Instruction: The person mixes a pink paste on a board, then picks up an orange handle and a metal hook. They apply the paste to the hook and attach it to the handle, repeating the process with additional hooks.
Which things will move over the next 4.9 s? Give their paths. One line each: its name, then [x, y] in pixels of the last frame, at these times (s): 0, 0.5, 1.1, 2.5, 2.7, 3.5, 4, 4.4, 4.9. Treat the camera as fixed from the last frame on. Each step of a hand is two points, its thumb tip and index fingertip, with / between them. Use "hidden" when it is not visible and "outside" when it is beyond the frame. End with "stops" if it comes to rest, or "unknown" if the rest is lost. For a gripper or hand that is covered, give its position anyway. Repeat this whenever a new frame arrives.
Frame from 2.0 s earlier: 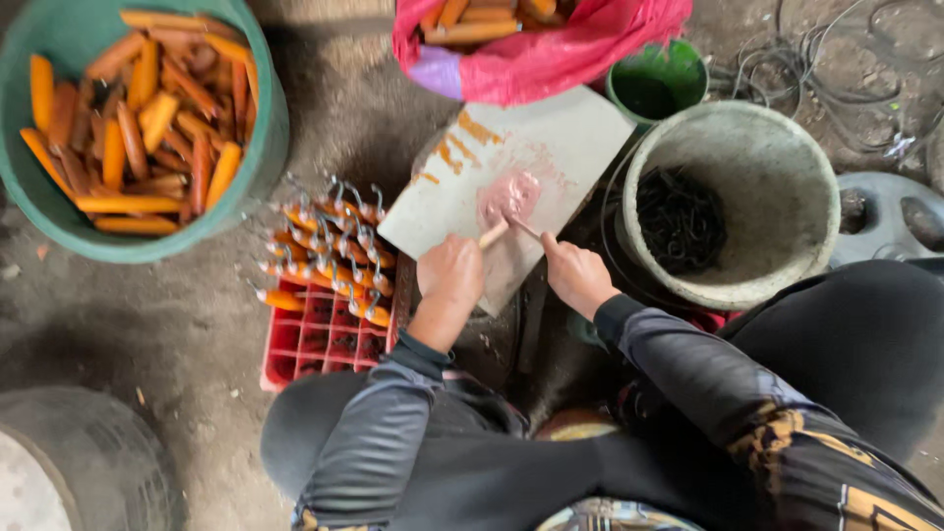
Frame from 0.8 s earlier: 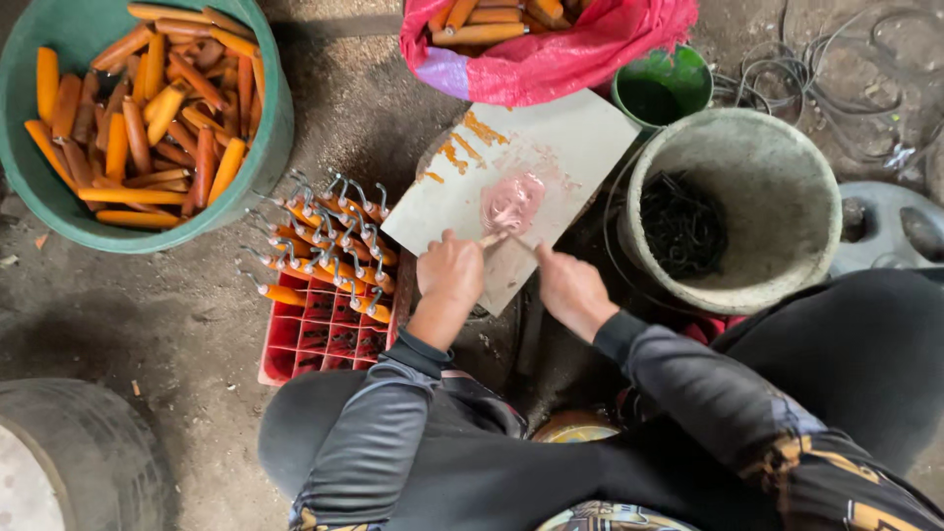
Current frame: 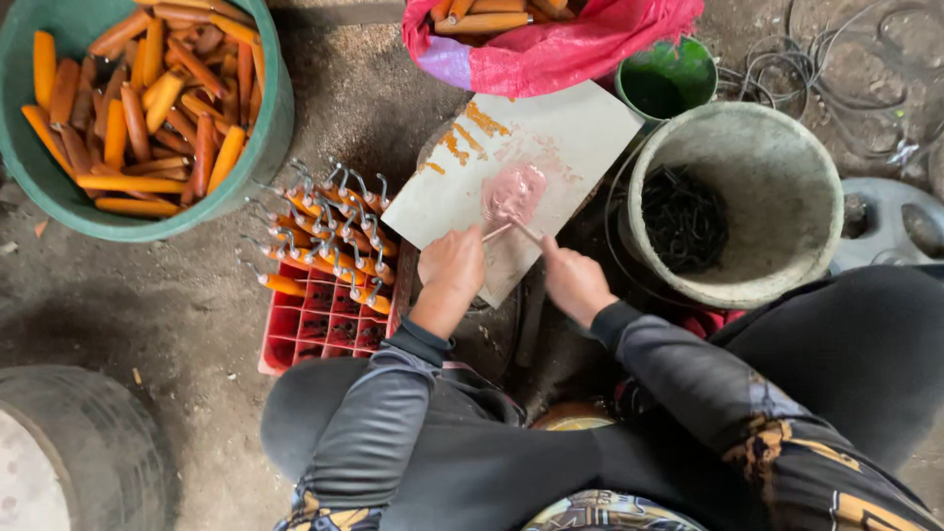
light wooden stick: [494, 233] [493, 230] [473, 219] [469, 208] [470, 205] [476, 201] [479, 205] [482, 204] [484, 211]
flat brown mixing spatula: [528, 232] [531, 228] [552, 203] [553, 198] [512, 213] [534, 225] [538, 175] [539, 177] [513, 221]
left hand: [472, 255]/[472, 251] [463, 250]/[462, 247] [451, 243]/[448, 235] [450, 237]/[444, 222] [451, 236]/[445, 222] [457, 237]/[451, 222] [460, 239]/[454, 224] stops
right hand: [550, 264]/[545, 255] [564, 258]/[561, 250] [566, 228]/[558, 222] [562, 223]/[550, 207] [552, 228]/[536, 204] [559, 236]/[547, 222] [560, 230]/[553, 213] [561, 220]/[553, 203] [555, 237]/[542, 207]

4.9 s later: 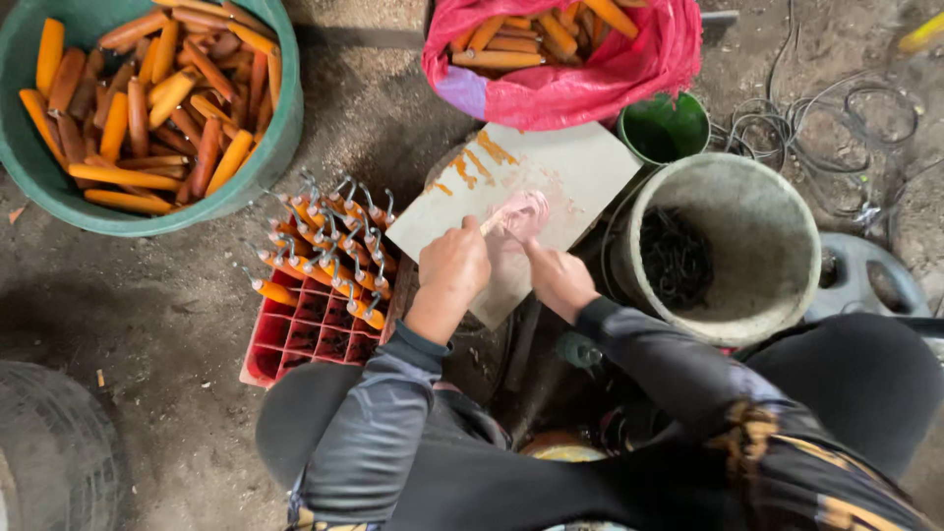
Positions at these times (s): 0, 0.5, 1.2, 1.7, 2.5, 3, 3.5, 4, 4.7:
flat brown mixing spatula: [516, 235] [551, 233] [521, 246] [557, 215] [553, 207] [540, 211] [517, 240] [544, 243] [518, 227]
left hand: [473, 246]/[468, 232] [482, 251]/[474, 241] [480, 245]/[473, 244] [483, 249]/[476, 249] [482, 248]/[475, 246] [480, 251]/[478, 251] [473, 253]/[471, 253] stops
right hand: [556, 253]/[545, 224] [562, 249]/[558, 238] [553, 257]/[541, 245] [570, 244]/[561, 230] [566, 242]/[554, 225] [567, 243]/[558, 231] [552, 261]/[540, 246] [565, 260]/[557, 250] [553, 244]/[541, 231]

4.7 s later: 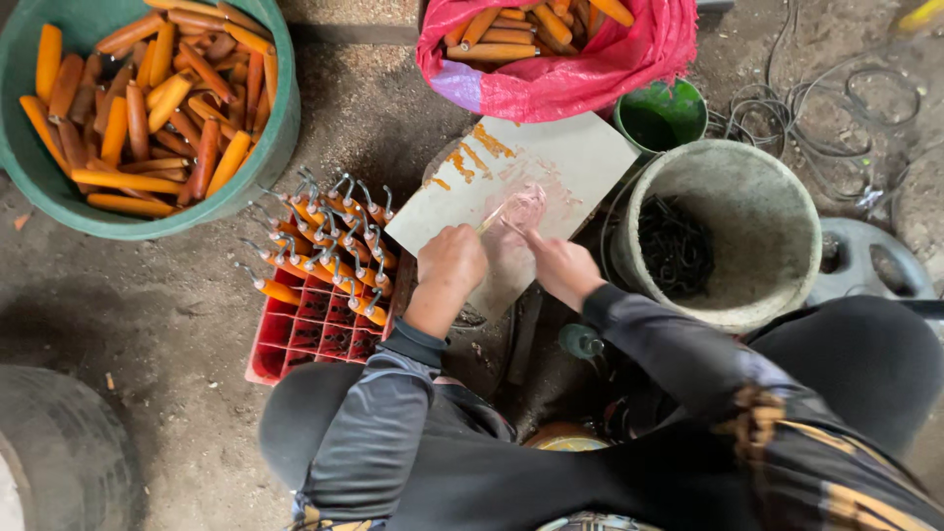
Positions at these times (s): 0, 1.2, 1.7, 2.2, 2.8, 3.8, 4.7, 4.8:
light wooden stick: [490, 220] [489, 213] [489, 221] [481, 215] [472, 222] [449, 221] [458, 212] [458, 212]
flat brown mixing spatula: [515, 227] [522, 220] [512, 243] [522, 238] [546, 211] [546, 224] [534, 226] [515, 236]
left hand: [468, 249]/[467, 250] [477, 245]/[469, 240] [470, 246]/[469, 246] [460, 251]/[454, 240] [451, 255]/[443, 243] [434, 245]/[429, 231] [445, 214]/[435, 188] [429, 226]/[421, 202]
right hand: [550, 244]/[538, 231] [539, 254]/[531, 235] [531, 261]/[519, 249] [548, 263]/[539, 251] [567, 237]/[566, 232] [575, 243]/[570, 237] [549, 244]/[541, 236] [542, 262]/[532, 251]

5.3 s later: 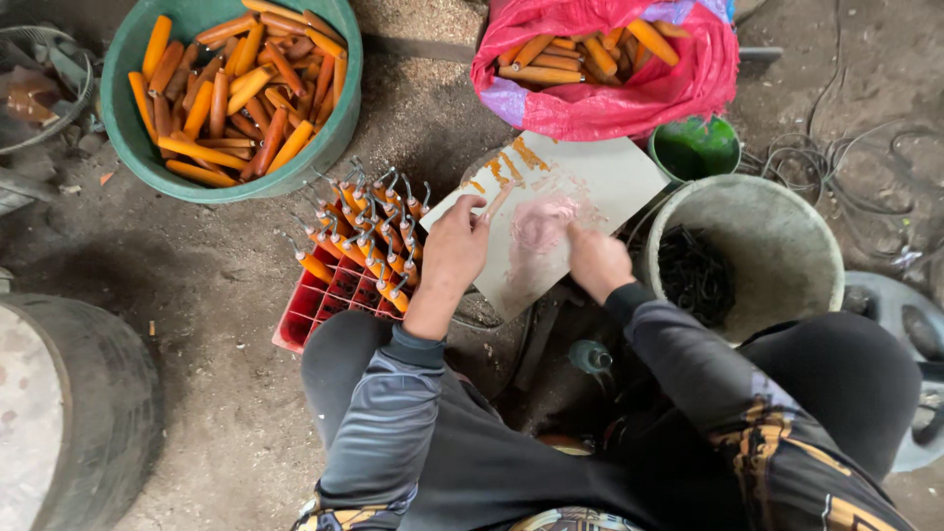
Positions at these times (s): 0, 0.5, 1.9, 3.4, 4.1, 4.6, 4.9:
flat brown mixing spatula: [565, 221] [572, 223] [562, 237] [547, 224] [571, 234] [541, 233] [531, 243]
left hand: [485, 217]/[481, 203] [501, 216]/[495, 204] [497, 217]/[488, 212] [499, 221]/[485, 226] stops
right hand: [578, 244]/[573, 236] [587, 241]/[589, 238] [588, 256]/[580, 249] [562, 245]/[558, 237] [590, 247]/[588, 244] [559, 257]/[554, 245] [560, 264]/[551, 256]

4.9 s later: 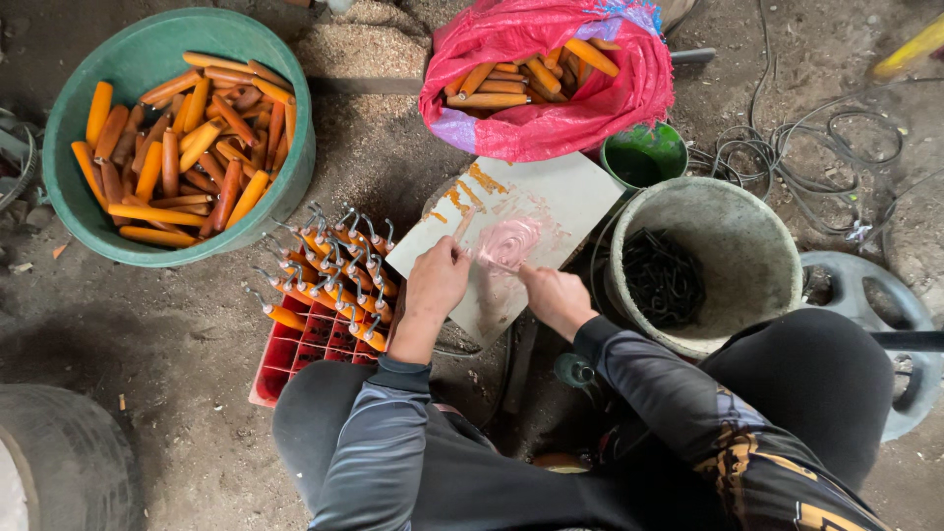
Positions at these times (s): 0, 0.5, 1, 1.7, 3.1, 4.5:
flat brown mixing spatula: [504, 267] [536, 242] [515, 259] [532, 243] [542, 257] [536, 253]
right hand: [535, 284]/[525, 277] [551, 259]/[552, 256] [537, 276]/[536, 273] [550, 257]/[548, 253] [554, 266]/[553, 263] [552, 274]/[553, 272]

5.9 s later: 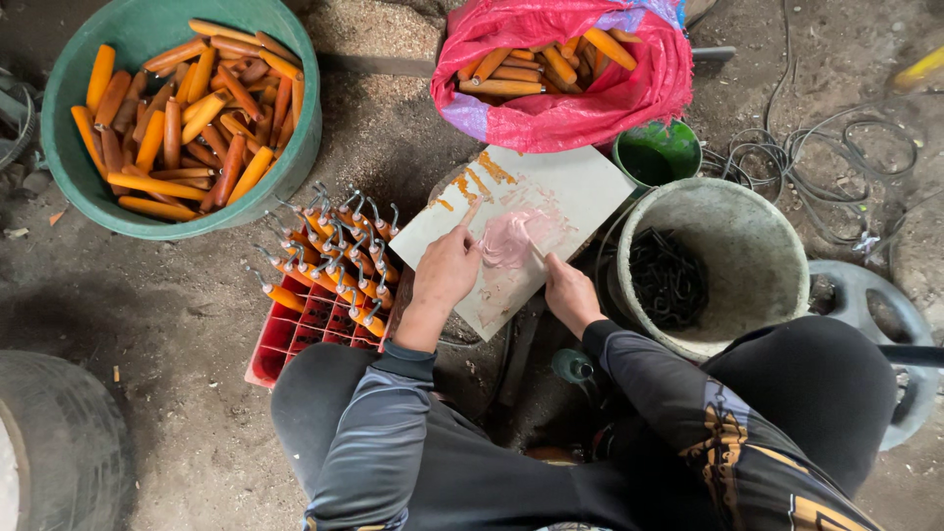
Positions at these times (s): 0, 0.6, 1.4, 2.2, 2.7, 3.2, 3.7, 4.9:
flat brown mixing spatula: [533, 245] [540, 243] [548, 247] [546, 245] [545, 248] [548, 249] [545, 250] [541, 272]
right hand: [549, 273]/[549, 267] [555, 267]/[557, 263] [569, 284]/[555, 257] [568, 279]/[555, 255] [568, 285]/[554, 255] [561, 284]/[554, 254] [558, 285]/[552, 262] [587, 220]/[577, 204]

